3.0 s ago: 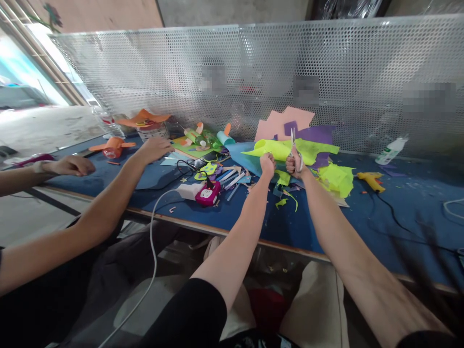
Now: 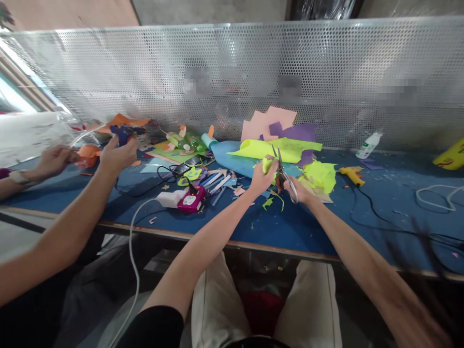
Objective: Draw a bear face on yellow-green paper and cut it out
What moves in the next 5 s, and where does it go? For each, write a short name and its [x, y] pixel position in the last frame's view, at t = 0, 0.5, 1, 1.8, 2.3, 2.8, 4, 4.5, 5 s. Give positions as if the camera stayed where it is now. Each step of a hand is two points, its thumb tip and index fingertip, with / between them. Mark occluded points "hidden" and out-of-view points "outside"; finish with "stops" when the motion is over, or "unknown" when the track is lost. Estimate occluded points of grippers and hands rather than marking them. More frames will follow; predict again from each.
right hand: [284, 182]/[277, 188] [283, 183]/[276, 192] [282, 184]/[275, 190] [284, 177]/[285, 182] [278, 183]/[281, 187] stops

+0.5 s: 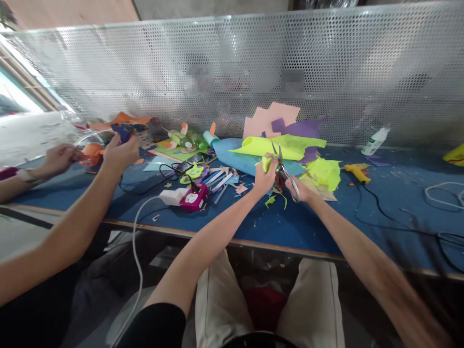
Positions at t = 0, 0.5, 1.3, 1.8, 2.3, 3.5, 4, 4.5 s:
right hand: [286, 182]/[279, 190] [285, 182]/[277, 188] [287, 175]/[287, 180] [281, 181]/[283, 185] stops

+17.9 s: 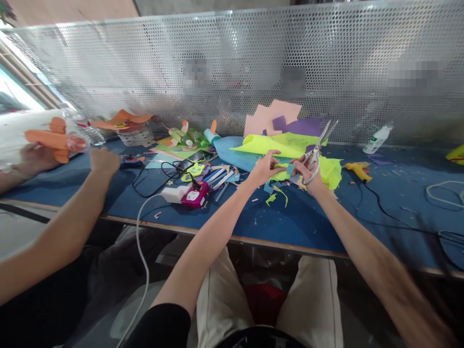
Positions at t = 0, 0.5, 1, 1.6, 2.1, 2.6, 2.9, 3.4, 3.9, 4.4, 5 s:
silver metal scissors: [317, 151] [314, 153] [324, 153] [323, 153] [321, 155] [314, 153] [309, 153] [308, 153] [290, 166] [288, 169] [302, 156]
small yellow-green paper cutout: [281, 170] [282, 171] [286, 163] [287, 157] [283, 156] [283, 169] [281, 169] [280, 164] [269, 153] [269, 153] [279, 164]
left hand: [288, 168]/[281, 155] [287, 169]/[281, 169] [291, 173]/[283, 171] [288, 165]/[281, 173] [280, 163]/[277, 170] [275, 166]/[272, 173] [276, 157]/[271, 169] [285, 165]/[278, 177] [275, 155]/[274, 164] [277, 155]/[274, 162] [283, 166]/[280, 164]
right hand: [294, 163]/[300, 163] [290, 166]/[302, 163] [295, 160]/[308, 162] [296, 160]/[305, 164] [296, 159]/[304, 164] [292, 161]/[298, 166] [287, 165]/[296, 166] [287, 164]/[293, 167] [287, 172]/[284, 177] [285, 176]/[284, 182] [285, 168]/[293, 165]

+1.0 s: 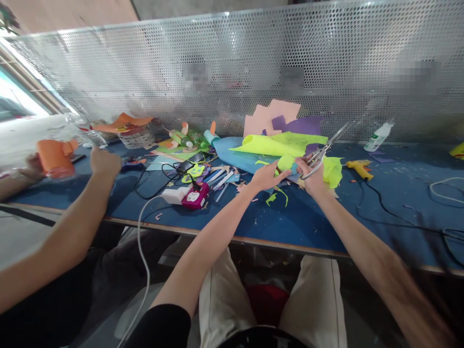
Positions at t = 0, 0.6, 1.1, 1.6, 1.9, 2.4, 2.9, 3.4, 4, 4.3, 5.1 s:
silver metal scissors: [323, 152] [322, 152] [320, 154] [313, 152] [309, 152] [307, 152] [289, 166] [288, 168] [301, 155] [296, 160] [293, 161]
small yellow-green paper cutout: [286, 162] [287, 156] [283, 155] [282, 168] [280, 168] [279, 164] [268, 153] [268, 153] [278, 164] [281, 165] [279, 167]
left hand: [291, 172]/[283, 170] [287, 165]/[281, 172] [279, 163]/[277, 170] [275, 165]/[272, 173] [276, 156]/[270, 168] [284, 164]/[278, 177] [274, 154]/[273, 163] [276, 155]/[273, 162] [282, 165]/[279, 164] [283, 169]/[282, 164] [283, 169]/[284, 167]
right hand: [295, 159]/[308, 161] [295, 159]/[305, 163] [296, 158]/[303, 163] [292, 160]/[298, 165] [287, 165]/[296, 165] [287, 164]/[292, 166] [286, 172]/[283, 176] [285, 175]/[284, 182] [285, 168]/[293, 164] [285, 169]/[292, 168] [284, 171]/[291, 171]

